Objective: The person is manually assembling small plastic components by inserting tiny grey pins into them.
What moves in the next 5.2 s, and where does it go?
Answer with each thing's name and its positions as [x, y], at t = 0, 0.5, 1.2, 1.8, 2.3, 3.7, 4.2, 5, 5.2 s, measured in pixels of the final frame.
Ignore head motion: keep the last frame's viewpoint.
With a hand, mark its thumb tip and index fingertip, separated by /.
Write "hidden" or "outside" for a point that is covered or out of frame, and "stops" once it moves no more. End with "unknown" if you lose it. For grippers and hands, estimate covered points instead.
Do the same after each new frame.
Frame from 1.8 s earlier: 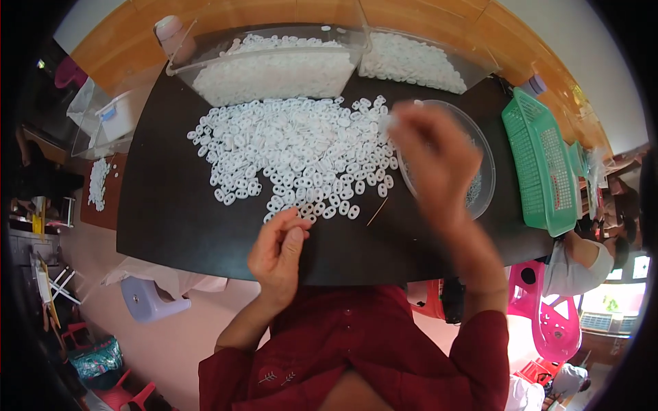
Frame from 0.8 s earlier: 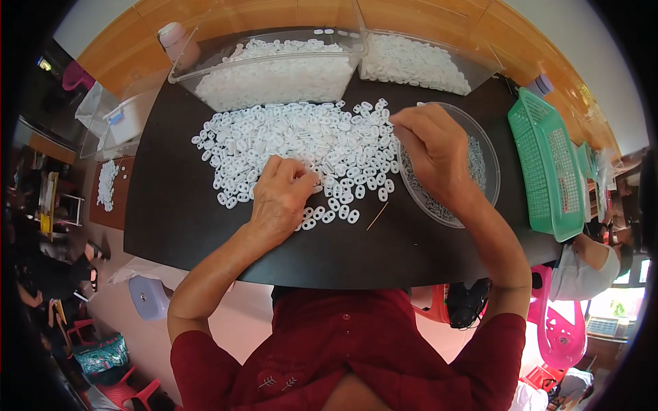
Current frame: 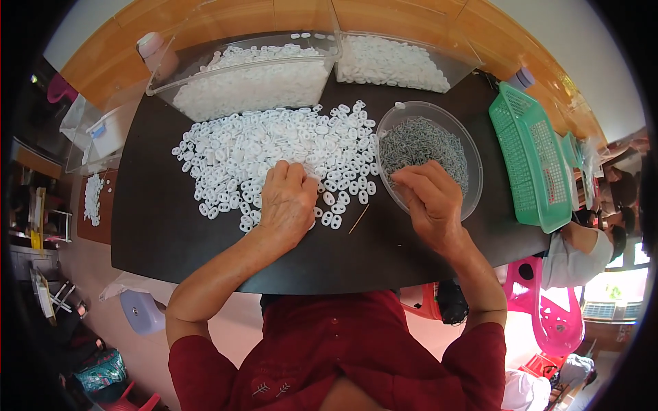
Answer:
left hand: [309, 194]/[311, 186] [307, 200]/[305, 197] [310, 207]/[309, 202] [343, 233]/[339, 234] [327, 244]/[319, 239] [304, 194]/[305, 185] [325, 225]/[326, 215] [322, 233]/[321, 223] [323, 236]/[326, 230]
right hand: [403, 185]/[400, 177] [414, 187]/[412, 179] [405, 188]/[405, 181] [412, 178]/[413, 180] [422, 177]/[416, 169] [367, 218]/[361, 213] [344, 225]/[341, 216] [341, 231]/[338, 220] [337, 235]/[333, 224]

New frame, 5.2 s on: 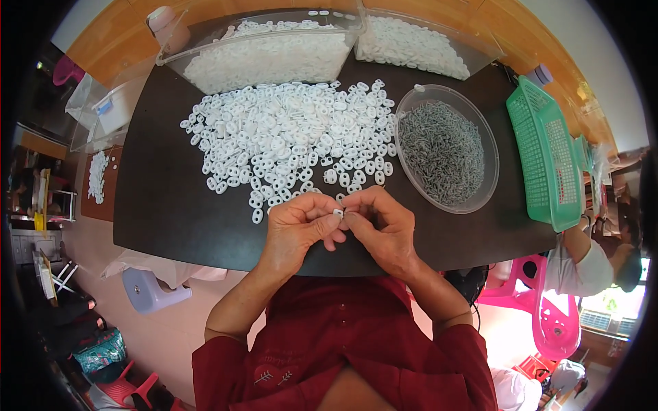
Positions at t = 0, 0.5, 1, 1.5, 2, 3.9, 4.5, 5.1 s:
right hand: [351, 216]/[348, 203] [348, 215]/[345, 201] [348, 213]/[347, 199] [346, 215]/[343, 200] [345, 216]/[342, 201] [346, 212]/[346, 210] [342, 213]/[340, 208] [342, 217]/[343, 217]

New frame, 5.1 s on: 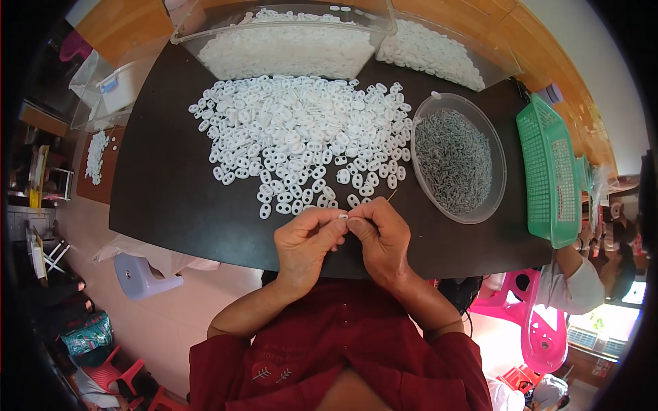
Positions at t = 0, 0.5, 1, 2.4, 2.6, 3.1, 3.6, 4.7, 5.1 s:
small white plastic insert: [342, 217] [326, 210] [299, 203] [336, 216] [335, 215] [333, 213] [336, 218] [348, 216] [345, 215]
left hand: [339, 221]/[344, 215] [321, 214]/[326, 209] [290, 204]/[296, 200] [334, 219]/[334, 212] [333, 217]/[330, 214] [331, 216]/[328, 214] [334, 219]/[331, 218] [343, 219]/[341, 216] [339, 219]/[337, 216]
right hand: [352, 218]/[353, 218] [353, 211]/[351, 205] [332, 194]/[335, 191] [361, 210]/[356, 200] [359, 210]/[354, 200] [356, 212]/[351, 199] [356, 216]/[352, 203] [363, 216]/[359, 204] [359, 218]/[356, 206]

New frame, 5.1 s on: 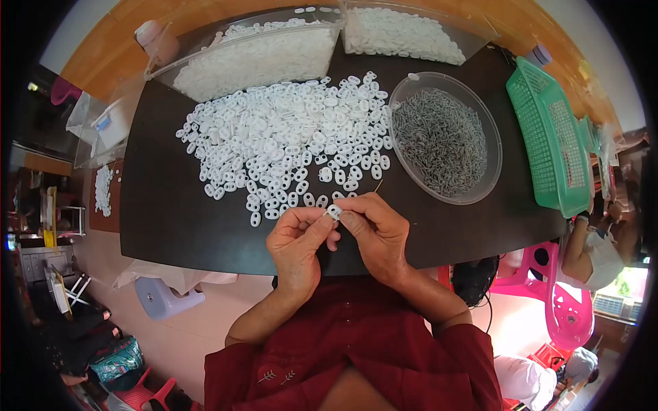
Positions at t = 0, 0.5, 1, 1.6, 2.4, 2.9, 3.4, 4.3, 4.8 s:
small white plastic insert: [331, 214] [326, 213] [332, 217] [330, 221] [324, 222] [326, 223] [324, 227] stops
white oval two-hole plastic shell: [334, 211] [330, 211] [334, 212] [330, 216] [325, 217] [325, 219] [324, 223] stops
left hand: [326, 218]/[323, 215] [321, 218]/[320, 201] [324, 220]/[324, 202] [324, 224]/[321, 204] [319, 225]/[317, 206] [322, 228]/[319, 207] [317, 229]/[315, 211] stops
right hand: [346, 215]/[341, 203] [335, 226]/[333, 202] [336, 226]/[336, 199] [331, 228]/[334, 202] [326, 230]/[330, 203] [326, 231]/[330, 206] [322, 232]/[328, 210] [319, 238]/[326, 211] [320, 237]/[326, 211]

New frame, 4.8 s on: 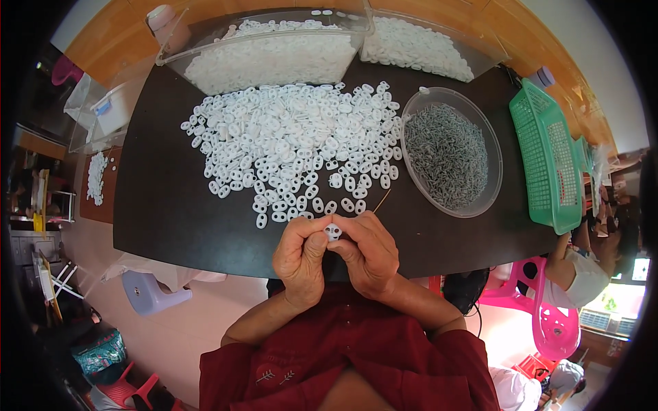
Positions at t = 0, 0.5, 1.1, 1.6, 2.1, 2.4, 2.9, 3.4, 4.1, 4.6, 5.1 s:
left hand: [323, 235]/[325, 219] [321, 239]/[324, 220] [322, 242]/[322, 224] [323, 242]/[323, 224] [319, 237]/[322, 222] [318, 235]/[321, 222] [320, 235]/[320, 220] [321, 231]/[319, 218] [326, 234]/[320, 216] [321, 233]/[316, 220] [317, 230]/[311, 213]
right hand: [328, 242]/[338, 217] [328, 246]/[337, 218] [328, 245]/[336, 221] [327, 247]/[335, 221] [326, 245]/[334, 219] [322, 247]/[334, 218] [328, 246]/[335, 218] [342, 226]/[336, 227] [341, 220]/[335, 221] stops

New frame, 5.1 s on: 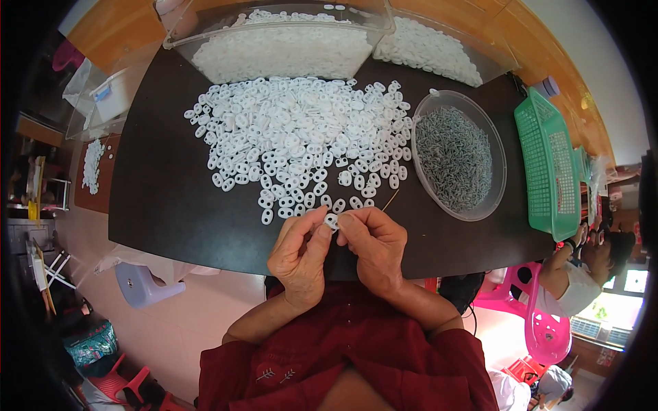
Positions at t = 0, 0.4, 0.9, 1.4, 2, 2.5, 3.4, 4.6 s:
right hand: [347, 218]/[340, 221] [346, 214]/[341, 216] [344, 215]/[340, 216] [339, 218]/[335, 218] [343, 217]/[338, 218] [340, 218]/[334, 220] [332, 239]/[335, 210] [343, 227]/[335, 229]

